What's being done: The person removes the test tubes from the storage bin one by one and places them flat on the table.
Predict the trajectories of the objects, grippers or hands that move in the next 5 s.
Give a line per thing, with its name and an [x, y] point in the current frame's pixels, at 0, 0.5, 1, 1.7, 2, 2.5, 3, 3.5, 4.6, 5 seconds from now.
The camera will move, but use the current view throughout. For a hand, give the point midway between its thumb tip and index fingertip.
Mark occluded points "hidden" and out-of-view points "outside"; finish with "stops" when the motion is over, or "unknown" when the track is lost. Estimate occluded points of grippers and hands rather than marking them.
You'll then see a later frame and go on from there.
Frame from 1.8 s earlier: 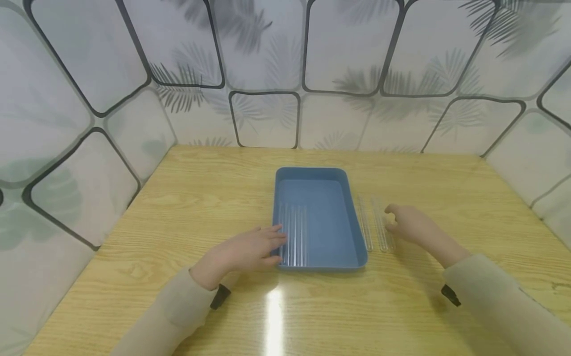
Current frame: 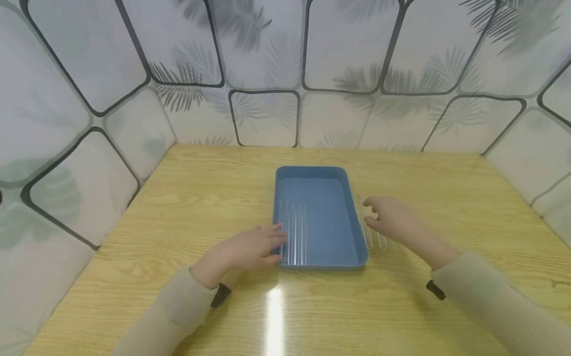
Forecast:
clear test tube: [304, 234] [304, 234] [304, 234] [313, 232] [321, 231] [327, 229] [344, 214] [383, 213] [399, 224] [398, 224]
right hand: [364, 213] [319, 239] [304, 245] [313, 244] [320, 233] [328, 228] [345, 214] [379, 212] [401, 220] [398, 220]

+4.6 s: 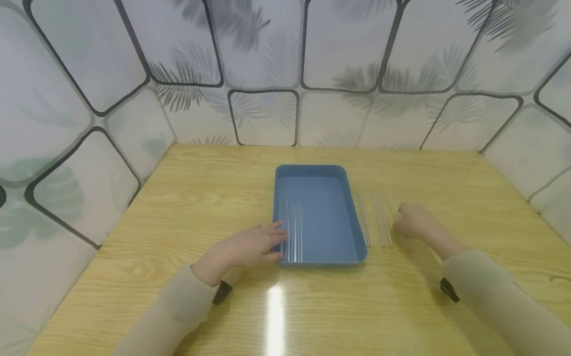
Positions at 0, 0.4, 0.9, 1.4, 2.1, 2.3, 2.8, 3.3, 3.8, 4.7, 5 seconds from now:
clear test tube: [299, 232] [299, 232] [299, 232] [299, 232] [299, 232] [299, 232] [299, 232] [299, 232] [301, 231] [315, 229] [322, 219]
right hand: [399, 218] [396, 218] [397, 217] [396, 214] [365, 209] [341, 215] [303, 228] [301, 229] [302, 227] [313, 223] [320, 214]

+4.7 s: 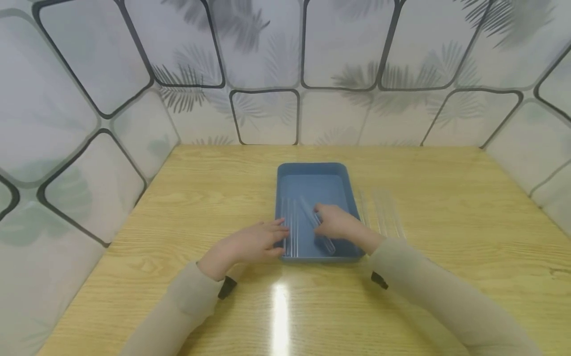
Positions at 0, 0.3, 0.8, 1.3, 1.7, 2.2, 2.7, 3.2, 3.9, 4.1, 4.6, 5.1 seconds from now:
clear test tube: [317, 225] [323, 216] [365, 207] [409, 215] [414, 218] [408, 219] [407, 219] [408, 219] stops
right hand: [314, 220] [321, 211] [364, 204] [405, 211] [411, 212] [406, 214] [405, 213] [404, 213] [409, 210] [408, 210] [374, 206] [317, 212]

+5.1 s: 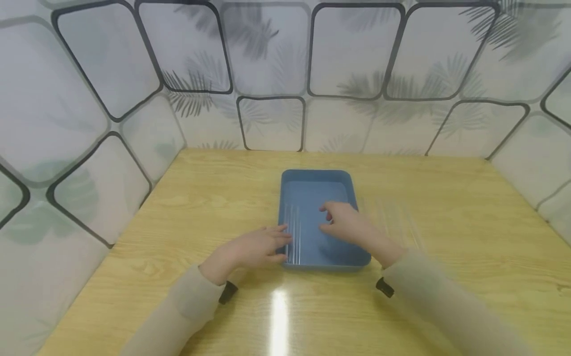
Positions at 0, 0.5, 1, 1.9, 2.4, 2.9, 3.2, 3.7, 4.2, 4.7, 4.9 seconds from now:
clear test tube: [297, 235] [297, 235] [299, 236] [311, 230] [324, 227] [358, 219] [387, 224] [430, 228] stops
right hand: [320, 219] [293, 241] [296, 242] [308, 235] [320, 229] [356, 222] [382, 222] [423, 228] [424, 228] [420, 227] [420, 225]

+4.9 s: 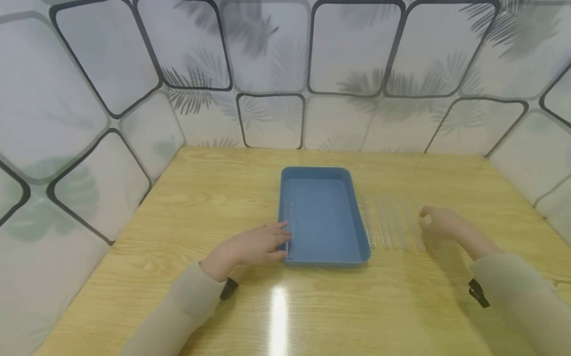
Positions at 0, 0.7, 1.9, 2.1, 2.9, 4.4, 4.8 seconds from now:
clear test tube: [290, 230] [290, 230] [290, 230] [290, 230] [290, 232] [310, 224] [322, 218]
right hand: [420, 222] [397, 214] [302, 237] [293, 242] [292, 239] [311, 237] [322, 229]

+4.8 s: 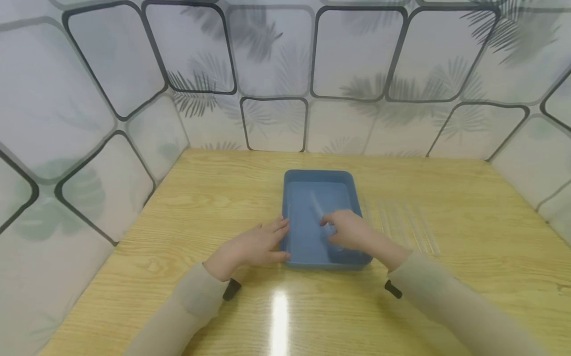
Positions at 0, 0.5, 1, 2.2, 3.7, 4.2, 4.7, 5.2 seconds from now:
clear test tube: [325, 221] [356, 218] [394, 224] [444, 232] stops
right hand: [325, 231] [353, 227] [389, 228] [438, 231] [438, 228] [424, 225] [384, 221] [337, 221]

